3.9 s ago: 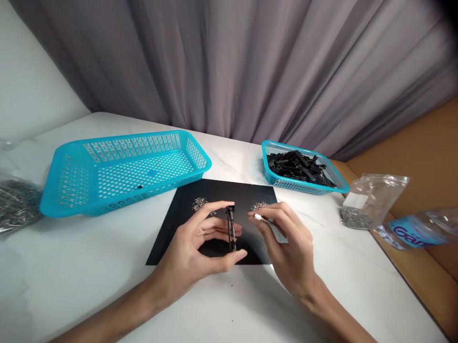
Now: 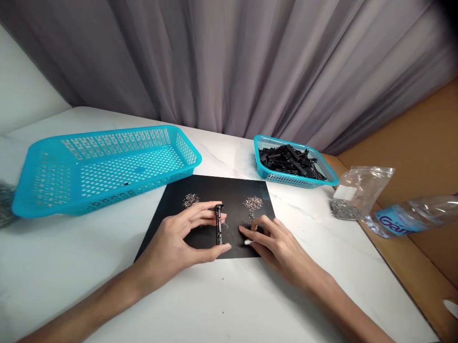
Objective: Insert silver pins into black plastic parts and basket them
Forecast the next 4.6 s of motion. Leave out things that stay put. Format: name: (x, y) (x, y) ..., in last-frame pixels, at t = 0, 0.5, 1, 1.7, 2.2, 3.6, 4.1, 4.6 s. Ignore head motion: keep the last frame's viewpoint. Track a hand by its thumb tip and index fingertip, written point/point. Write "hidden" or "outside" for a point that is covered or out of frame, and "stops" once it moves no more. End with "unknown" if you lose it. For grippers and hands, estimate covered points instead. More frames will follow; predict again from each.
black plastic part: (218, 225) (221, 225) (221, 225) (221, 226) (221, 225) (222, 219) (221, 219) (217, 215)
thin metal tool with white tip: (250, 242) (254, 225) (257, 222) (269, 232) (276, 218) (258, 235) (247, 231) (250, 230)
left hand: (226, 248)/(220, 206) (228, 240)/(226, 205) (228, 240)/(223, 205) (228, 243)/(225, 206) (228, 241)/(224, 204) (234, 241)/(226, 193) (230, 240)/(224, 194) (231, 235)/(219, 193)
right hand: (253, 239)/(240, 231) (258, 226)/(247, 222) (249, 222)/(243, 210) (263, 229)/(253, 215) (267, 211)/(268, 217) (240, 239)/(242, 231) (238, 241)/(236, 214) (238, 232)/(239, 239)

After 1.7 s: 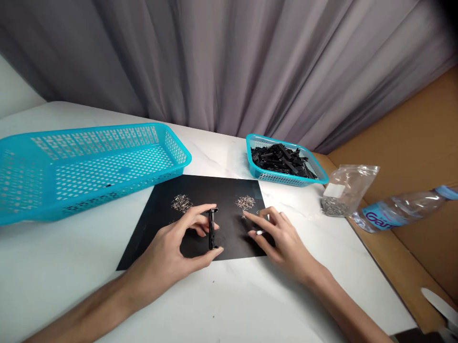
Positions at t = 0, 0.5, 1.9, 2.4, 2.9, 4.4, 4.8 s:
black plastic part: (212, 229) (212, 227) (212, 222) (210, 222) (206, 218) (218, 240) (215, 241)
thin metal tool with white tip: (261, 232) (268, 218) (248, 237) (237, 234) (241, 232) (223, 238) (227, 231)
left hand: (218, 246)/(215, 208) (219, 244)/(215, 206) (224, 244)/(216, 194) (220, 243)/(214, 196) (221, 238)/(209, 194) (226, 262)/(223, 212) (225, 269)/(221, 215)
right hand: (255, 230)/(245, 216) (259, 212)/(260, 217) (230, 241)/(232, 233) (228, 244)/(226, 216) (229, 234)/(229, 242) (232, 239)/(221, 221) (229, 232)/(213, 223)

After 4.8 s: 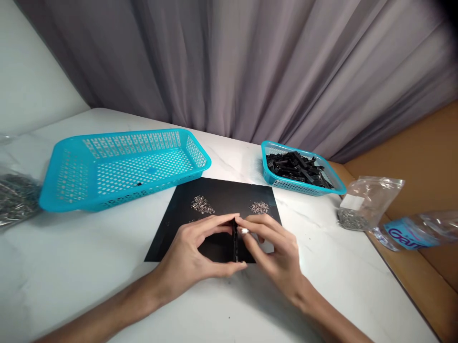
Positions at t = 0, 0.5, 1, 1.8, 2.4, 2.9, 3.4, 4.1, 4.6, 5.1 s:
black plastic part: (235, 240) (239, 243) (238, 242) (236, 244) (234, 235) (246, 186) hidden hidden hidden hidden
black plastic part: (139, 184) (139, 184) (139, 184) (139, 184) (139, 184) (139, 184) (122, 189) (215, 211) (227, 229) (226, 224)
thin metal tool with white tip: (247, 232) (257, 221) (251, 221) (247, 227) (257, 226) hidden hidden (245, 246) (267, 238) (267, 242)
left hand: (244, 267)/(241, 216) (244, 266)/(246, 219) (241, 264)/(244, 219) (238, 259)/(245, 226) (234, 252)/(239, 214) (209, 208)/(197, 170) (128, 193)/(129, 193) (224, 215)/(219, 193) (235, 255)/(234, 210) (231, 247)/(236, 202)
right hand: (248, 233)/(235, 222) (245, 224)/(250, 230) (257, 226)/(241, 222) (259, 231)/(238, 226) (250, 235)/(248, 234) (250, 189)/(252, 194) (280, 187)/(280, 192) (239, 240)/(227, 233) (243, 229)/(241, 223) (243, 236)/(241, 235)

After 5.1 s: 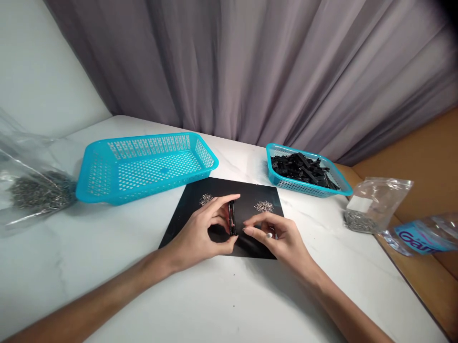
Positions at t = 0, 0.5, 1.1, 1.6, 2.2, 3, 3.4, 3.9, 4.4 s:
black plastic part: (232, 218) (237, 221) (233, 219) (235, 221) (235, 227) (237, 233) (237, 239) (234, 231) (236, 232)
thin metal tool with white tip: (270, 235) (277, 238) (279, 244) (277, 260) (277, 256) (262, 270) (255, 247) (255, 240) (247, 250)
left hand: (236, 239)/(241, 198) (237, 239)/(245, 198) (240, 240)/(239, 197) (250, 235)/(243, 206) (230, 243)/(243, 203) (230, 243)/(249, 214) (232, 243)/(250, 222) (230, 243)/(244, 212) (231, 243)/(246, 213)
right hand: (247, 229)/(245, 229) (247, 229)/(246, 221) (245, 236)/(245, 234) (261, 242)/(247, 242) (252, 238)/(249, 242) (255, 248)/(236, 255) (240, 254)/(240, 258) (255, 246)/(242, 243) (250, 255)/(237, 250)

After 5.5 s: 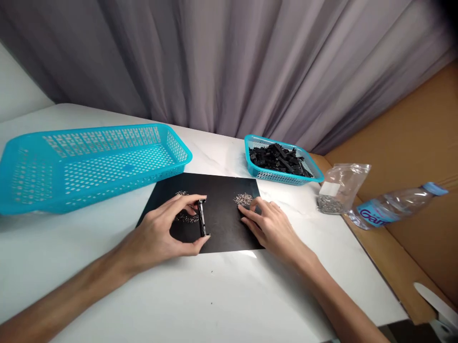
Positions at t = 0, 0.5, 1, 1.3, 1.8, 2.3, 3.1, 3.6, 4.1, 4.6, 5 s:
black plastic part: (202, 218) (205, 223) (210, 218) (209, 217) (209, 214) (214, 225) (216, 223) (211, 216) (219, 234) stops
thin metal tool with white tip: hidden (266, 215) (241, 230) (240, 235) (236, 229) (244, 225) hidden hidden hidden hidden (228, 258)
left hand: (202, 231)/(205, 199) (205, 238)/(210, 201) (217, 239)/(213, 196) (216, 235)/(211, 196) (214, 230)/(211, 194) (212, 241)/(217, 204) (213, 240)/(218, 200) (216, 234)/(213, 194) (220, 257)/(221, 212) (222, 257)/(224, 212) (223, 258)/(225, 213)
right hand: (245, 219)/(238, 209) (250, 210)/(249, 212) (225, 231)/(232, 216) (223, 234)/(228, 222) (218, 235)/(223, 224) (225, 231)/(230, 223) (226, 236)/(224, 233) (229, 234)/(225, 236) (236, 213)/(228, 218) (232, 217)/(223, 219) (232, 220)/(222, 218)

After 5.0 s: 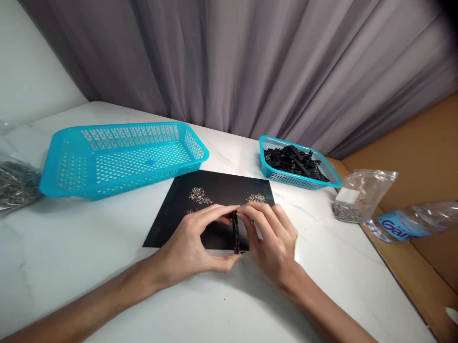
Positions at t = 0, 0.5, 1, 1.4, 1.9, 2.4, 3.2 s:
thin metal tool with white tip: (245, 252) (253, 226) (257, 247) (257, 246) (258, 248) (271, 249) (266, 215)
right hand: (248, 216)/(239, 213) (257, 220)/(241, 216) (251, 219)/(243, 215) (255, 219)/(245, 212) (259, 221)/(248, 213) (254, 220)/(241, 209) (249, 213)/(247, 214)

